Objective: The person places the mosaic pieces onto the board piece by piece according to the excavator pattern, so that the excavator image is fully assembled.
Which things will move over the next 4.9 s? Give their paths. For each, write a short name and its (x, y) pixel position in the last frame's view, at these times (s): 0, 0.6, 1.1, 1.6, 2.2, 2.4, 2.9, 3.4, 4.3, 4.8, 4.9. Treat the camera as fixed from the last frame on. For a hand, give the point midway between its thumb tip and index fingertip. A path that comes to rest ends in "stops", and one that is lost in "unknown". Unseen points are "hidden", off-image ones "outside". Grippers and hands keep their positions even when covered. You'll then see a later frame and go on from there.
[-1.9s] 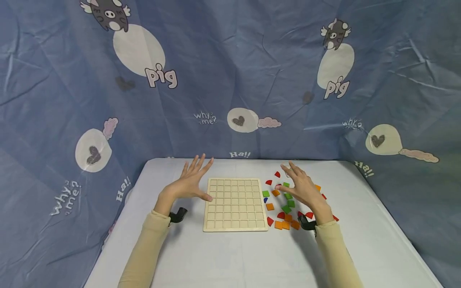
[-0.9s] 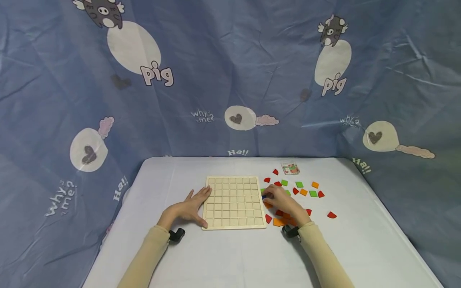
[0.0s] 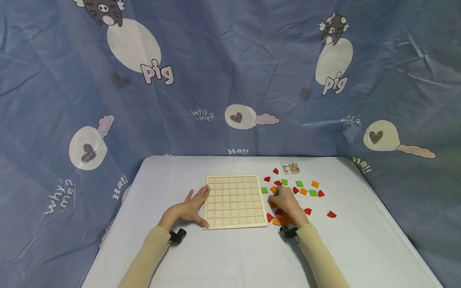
small blue mosaic piece: (268, 195) (271, 194) (272, 198) (272, 198) (260, 189) (257, 188) (256, 189) hidden hidden (256, 190) (256, 190)
right hand: (266, 198) (263, 197) (264, 199) (264, 201) (254, 191) (250, 190) (249, 191) (247, 190) (249, 191) (251, 188) (251, 188)

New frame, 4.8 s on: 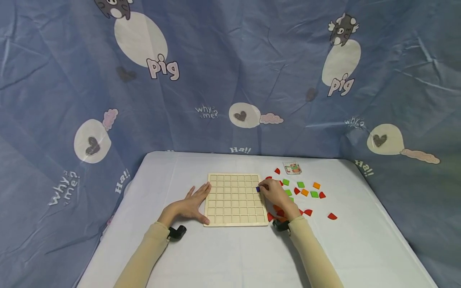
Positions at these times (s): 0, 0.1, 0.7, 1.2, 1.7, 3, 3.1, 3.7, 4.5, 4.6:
orange square mosaic piece: (277, 207) (277, 207) (277, 207) (277, 207) (277, 207) (265, 195) (261, 195) (258, 196) stops
right hand: (253, 187) (252, 187) (253, 189) (267, 189) (273, 206) (259, 197) (256, 196) stops

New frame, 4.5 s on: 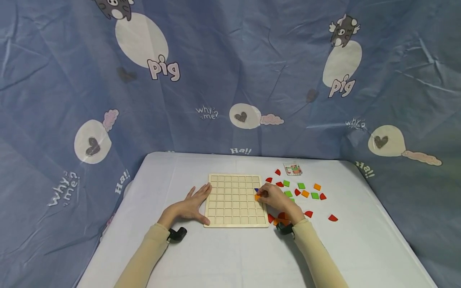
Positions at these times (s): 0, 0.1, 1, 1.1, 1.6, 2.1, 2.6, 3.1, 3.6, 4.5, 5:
green square mosaic piece: (288, 194) (288, 194) (288, 194) (288, 194) (288, 194) (288, 194) (288, 194) (286, 193) (257, 189) (249, 190) (249, 191)
right hand: (253, 197) (253, 196) (251, 190) (250, 190) (253, 190) (267, 187) (283, 194) (280, 195) (251, 190) (244, 191) (244, 191)

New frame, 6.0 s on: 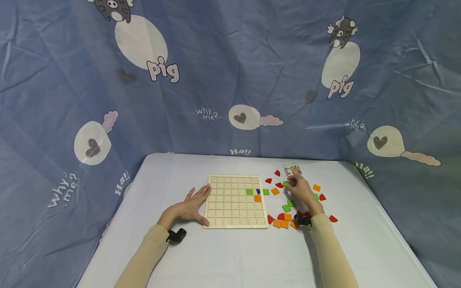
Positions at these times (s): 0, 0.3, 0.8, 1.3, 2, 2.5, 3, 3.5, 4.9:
green square mosaic piece: (286, 184) (286, 184) (286, 185) (268, 189) (250, 198) stops
green square mosaic piece: (301, 187) (301, 187) (301, 187) (301, 187) (301, 187) (301, 187) (301, 187) (301, 187) (280, 188)
right hand: (282, 184) (281, 184) (281, 186) (263, 190) (245, 198) (244, 198) (269, 186) (294, 185) (274, 188)

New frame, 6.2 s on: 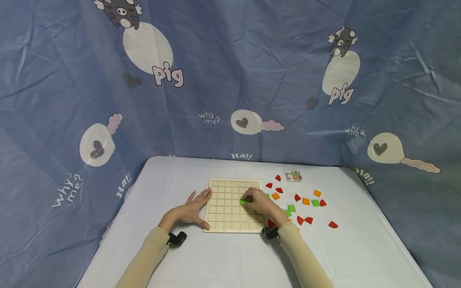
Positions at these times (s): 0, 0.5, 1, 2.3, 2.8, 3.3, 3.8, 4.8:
green square mosaic piece: (292, 208) (292, 208) (292, 208) (290, 206) (268, 199) (238, 200) stops
right hand: (237, 203) (237, 202) (250, 199) (285, 206) (263, 201) (234, 201) (231, 202) (255, 193)

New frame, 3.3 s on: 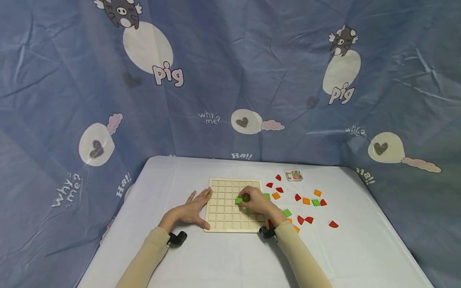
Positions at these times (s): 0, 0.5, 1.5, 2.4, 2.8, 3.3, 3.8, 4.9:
green square mosaic piece: (267, 196) (267, 196) hidden (267, 197) (267, 195) (252, 195) (238, 194) (236, 196)
right hand: (234, 201) (231, 202) (255, 193) (263, 198) (262, 197) (248, 196) (233, 195) (232, 195)

